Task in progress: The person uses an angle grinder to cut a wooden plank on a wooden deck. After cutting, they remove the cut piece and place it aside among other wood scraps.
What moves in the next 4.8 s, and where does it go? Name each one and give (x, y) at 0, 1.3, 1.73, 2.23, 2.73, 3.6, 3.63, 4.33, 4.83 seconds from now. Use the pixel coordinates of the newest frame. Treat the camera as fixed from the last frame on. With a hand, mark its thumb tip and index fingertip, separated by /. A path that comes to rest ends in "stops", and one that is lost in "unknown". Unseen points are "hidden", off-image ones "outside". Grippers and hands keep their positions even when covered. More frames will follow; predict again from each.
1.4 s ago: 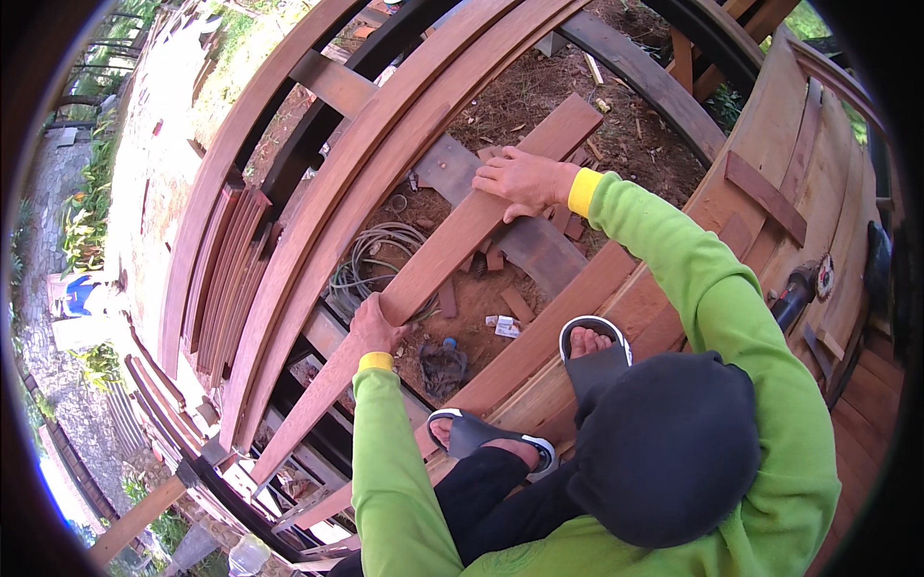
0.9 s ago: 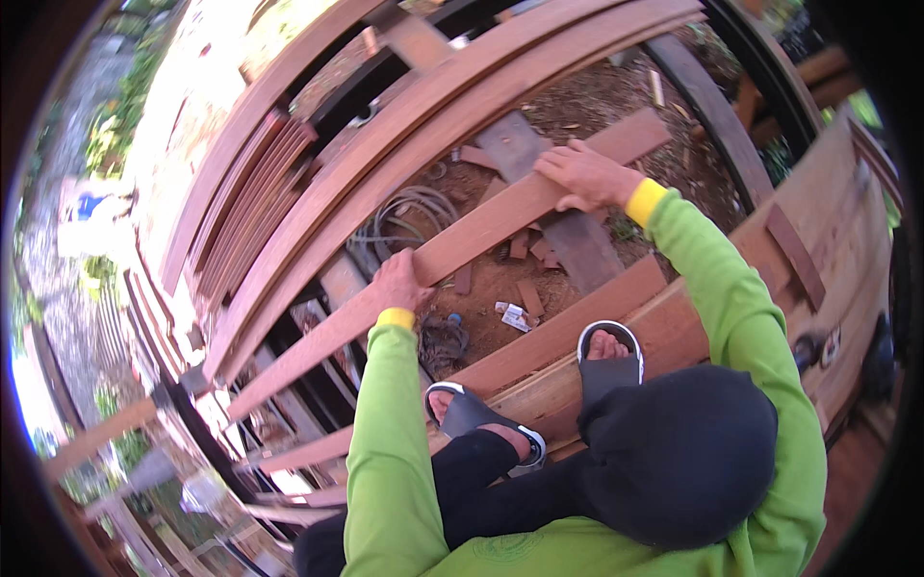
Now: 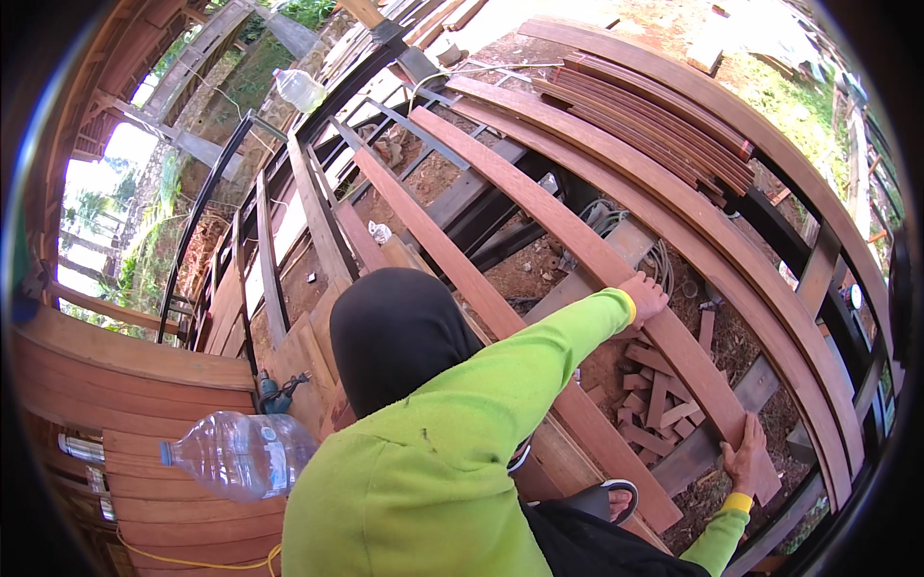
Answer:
long reddish wooden plank: (585, 245) (669, 333) (678, 343) (687, 354) (684, 340) (631, 287) stops
long reddish wooden plank: (498, 314) (498, 314) (498, 314) (498, 314) (498, 314) (515, 309) (513, 306) (540, 294) (555, 303)
left hand: (634, 326)/(654, 299) (622, 310)/(644, 294) (615, 310)/(641, 289) (616, 310)/(643, 289) (622, 309)/(647, 292) (583, 400)/(594, 388) (585, 396)/(596, 387) (596, 401)/(632, 368) (586, 379)/(617, 359)
right hand: (726, 449)/(752, 412) (711, 443)/(747, 413) (744, 458)/(768, 452) (755, 494)/(759, 506) (749, 493)/(761, 500) (712, 470)/(720, 477) (714, 468)/(724, 474) (751, 471)/(752, 481) (696, 501)/(733, 465)

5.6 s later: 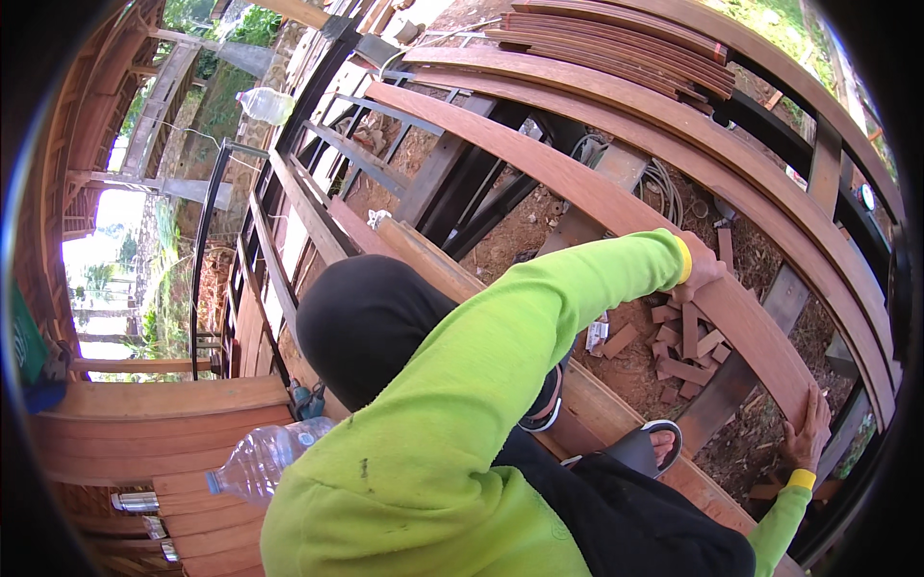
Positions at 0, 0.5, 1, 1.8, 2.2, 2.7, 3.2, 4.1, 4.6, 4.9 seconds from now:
long reddish wooden plank: hidden hidden hidden (697, 286) (691, 286) (687, 281) (693, 281) (624, 226) stops
long reddish wooden plank: (614, 205) (619, 207) (623, 211) (674, 251) (674, 253) (670, 252) (625, 219) (619, 211) stops
left hand: (678, 294)/(705, 272) (682, 289)/(708, 264) (673, 274)/(701, 249) (664, 274)/(697, 240) (662, 275)/(698, 241) (662, 273)/(687, 243) (679, 289)/(693, 251) (723, 265)/(683, 255) (676, 287)/(698, 252) (676, 282)/(699, 251)
right hand: (787, 421)/(817, 385) (798, 412)/(823, 372) (793, 395)/(818, 357) (764, 370)/(798, 348) (761, 373)/(796, 349) (765, 380)/(795, 343) (776, 381)/(796, 348) stops

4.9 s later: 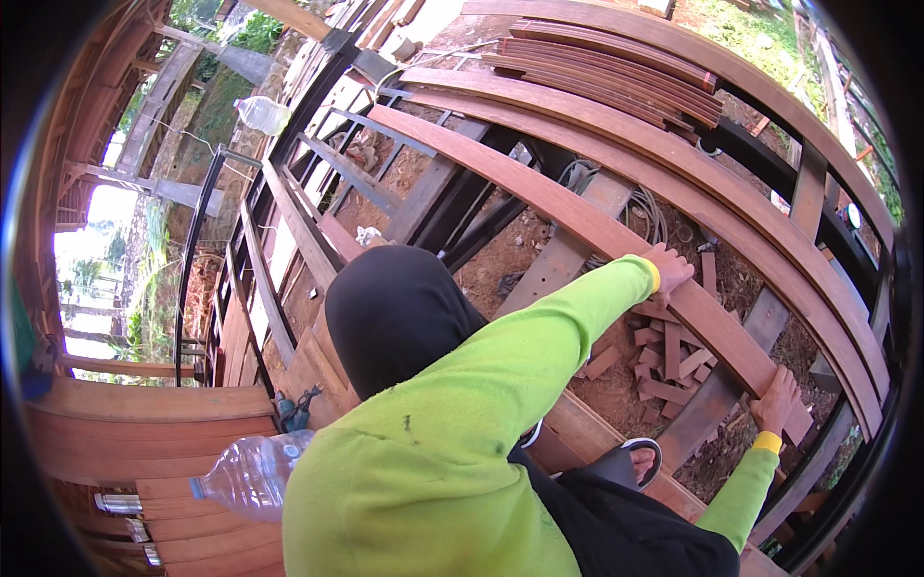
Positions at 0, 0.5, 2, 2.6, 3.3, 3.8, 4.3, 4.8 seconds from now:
right hand: (759, 400)/(782, 366) (741, 395)/(770, 367) (599, 421)/(608, 412) (605, 422)/(614, 418) stops

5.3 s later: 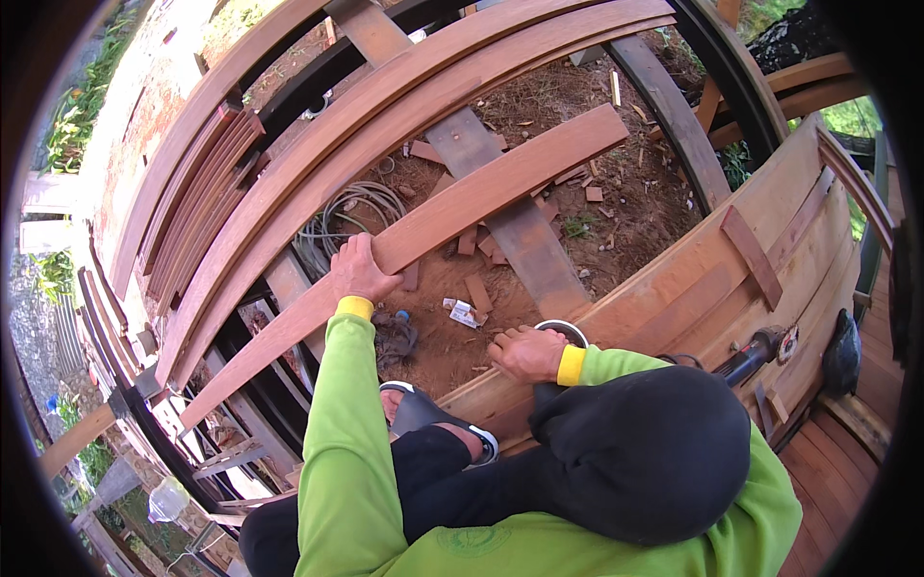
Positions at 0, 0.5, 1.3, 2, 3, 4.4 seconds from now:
long reddish wooden plank: (346, 281) (346, 278) (347, 276) (335, 291) stops
right hand: (505, 365)/(502, 352) (503, 365)/(502, 353) (615, 158)/(634, 141) (592, 159)/(593, 159) (500, 333)/(492, 324) (510, 369)/(502, 357)

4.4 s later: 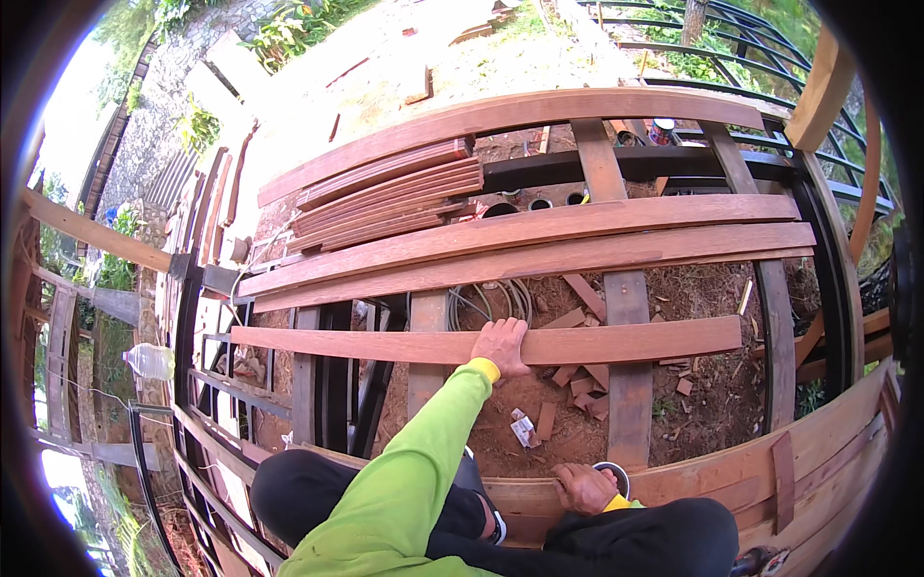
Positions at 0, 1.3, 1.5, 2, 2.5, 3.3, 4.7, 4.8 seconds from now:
long reddish wooden plank: (459, 348) (438, 342) (436, 344) (438, 344) (452, 342) (456, 346) (461, 346) (464, 346)
right hand: (557, 485)/(557, 472) (570, 474)/(565, 465) (572, 471)/(566, 464) (570, 470)/(565, 463) (570, 472)/(567, 463) (566, 478)/(562, 466) (558, 479)/(562, 472) (558, 481)/(561, 473)

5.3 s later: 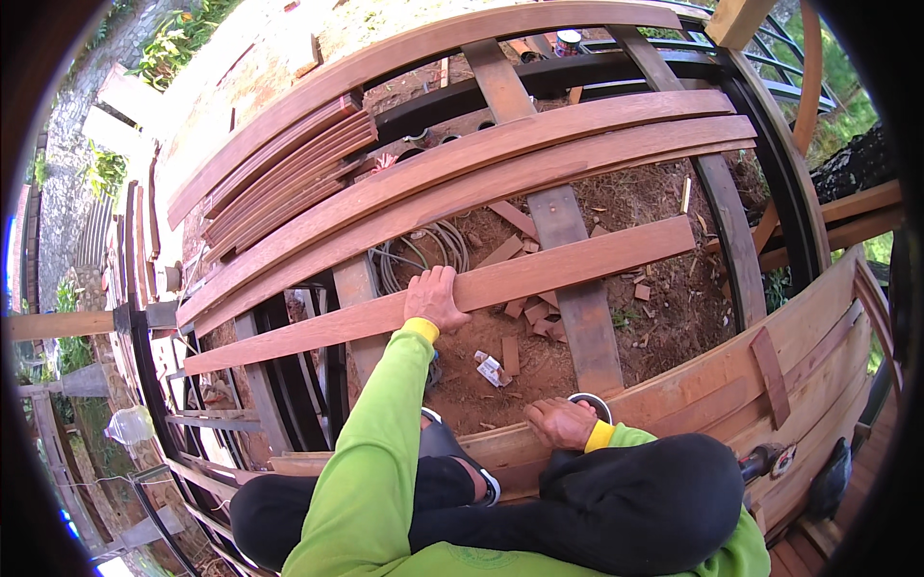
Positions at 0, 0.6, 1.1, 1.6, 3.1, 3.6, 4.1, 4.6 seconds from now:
long reddish wooden plank: (394, 312) (397, 311) (397, 308) (396, 310) (422, 299) (424, 300) (424, 295) (453, 291)
left hand: (464, 313)/(451, 281) (461, 316)/(449, 281) (470, 315)/(452, 276) (469, 315)/(450, 282) (463, 313)/(443, 275) (463, 314)/(444, 276) (463, 307)/(436, 274) (491, 280)/(462, 271)

